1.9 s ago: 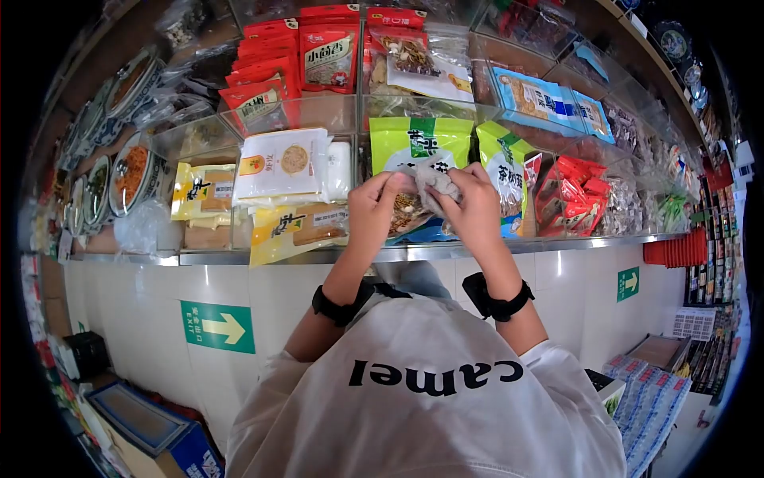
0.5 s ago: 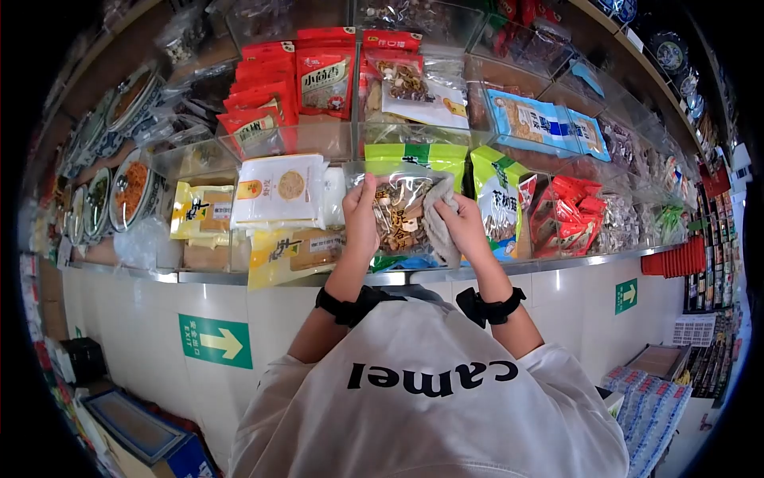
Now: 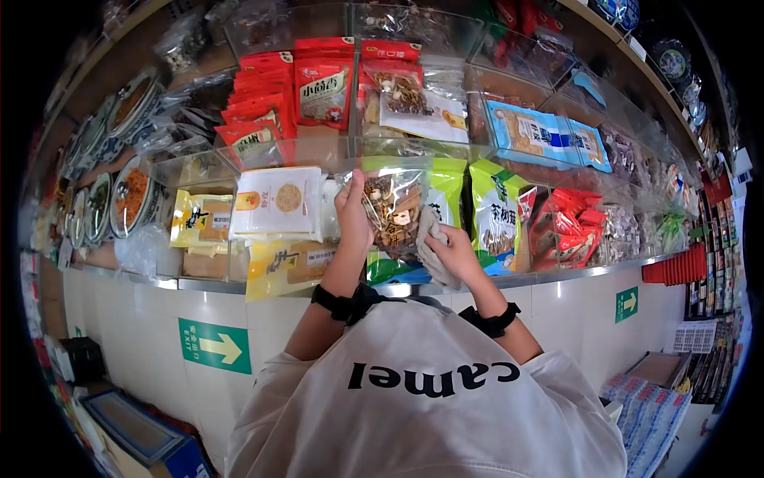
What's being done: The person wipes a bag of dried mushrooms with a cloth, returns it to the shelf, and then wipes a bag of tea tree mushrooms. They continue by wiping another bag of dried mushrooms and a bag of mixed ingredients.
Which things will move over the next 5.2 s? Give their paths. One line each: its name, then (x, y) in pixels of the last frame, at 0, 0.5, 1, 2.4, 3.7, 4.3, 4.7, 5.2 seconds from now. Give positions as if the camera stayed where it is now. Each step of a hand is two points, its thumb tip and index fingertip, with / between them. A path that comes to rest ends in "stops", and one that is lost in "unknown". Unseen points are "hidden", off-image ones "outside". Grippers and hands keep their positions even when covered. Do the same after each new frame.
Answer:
clear bag of dried mushrooms: (393, 212) (398, 203) (416, 204) (410, 180) (387, 127) (383, 131) (371, 141) (425, 158)
gray cloth: (431, 240) (467, 216) (457, 203) (471, 224) (419, 190) (433, 170) (426, 175) (476, 193)
left hand: (355, 169)/(376, 171) (359, 160)/(377, 162) (382, 155)/(407, 162) (392, 162)/(394, 160) (401, 134)/(413, 132) (397, 138)/(408, 140) (385, 148)/(391, 145) (445, 187)/(423, 162)
right hand: (426, 236)/(425, 231) (461, 211)/(463, 204) (448, 196)/(449, 194) (466, 217)/(469, 214) (421, 213)/(418, 173) (433, 195)/(437, 155) (436, 197)/(429, 166) (468, 181)/(467, 163)

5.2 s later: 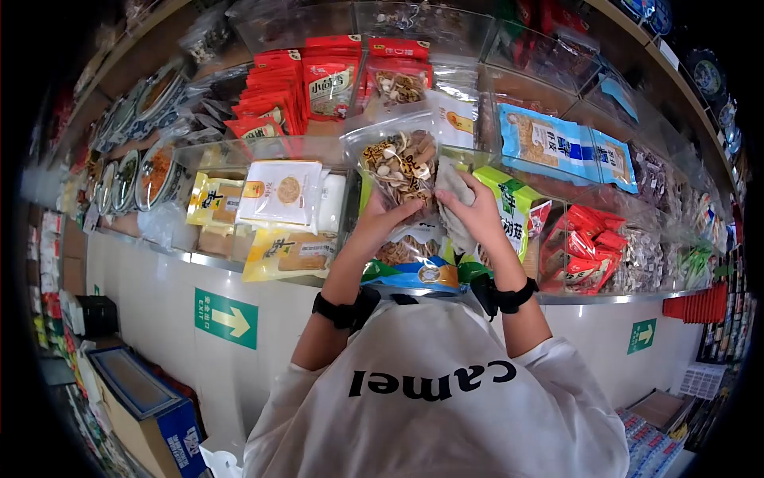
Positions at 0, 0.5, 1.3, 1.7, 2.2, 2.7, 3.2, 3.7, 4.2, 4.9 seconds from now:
clear bag of dried mushrooms: (399, 163) (448, 162) (452, 165) (465, 177) (466, 217) (451, 223) (457, 233) (445, 232) (439, 226) (457, 238)
gray cloth: (452, 203) (484, 209) (475, 217) (462, 201) (480, 179) (464, 195) (468, 187) (465, 212) (486, 205) (470, 215)
left hand: (414, 195)/(400, 166) (428, 194)/(424, 177) (406, 183)/(417, 177) (428, 192)/(429, 187) (448, 214)/(449, 205) (434, 217)/(439, 208) (442, 224)/(450, 216) (446, 216)/(441, 194) (448, 229)/(427, 209) (468, 249)/(451, 234)
right hand: (442, 190)/(448, 171) (478, 191)/(475, 187) (472, 199)/(473, 198) (487, 211)/(490, 193) (492, 200)/(481, 172) (473, 221)/(461, 203) (479, 202)/(468, 183) (470, 223)/(468, 207) (477, 205)/(488, 188) (466, 210)/(480, 212)

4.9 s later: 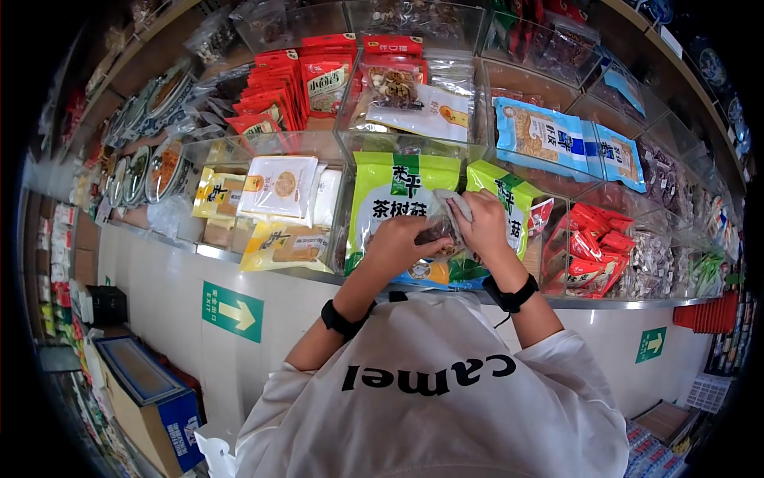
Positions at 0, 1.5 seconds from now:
clear bag of dried mushrooms: (437, 229) (389, 178)
gray cloth: (452, 207) (524, 216)
left hand: (447, 241)/(432, 226) (353, 170)/(352, 165)
right hand: (448, 202)/(463, 203) (519, 209)/(525, 213)

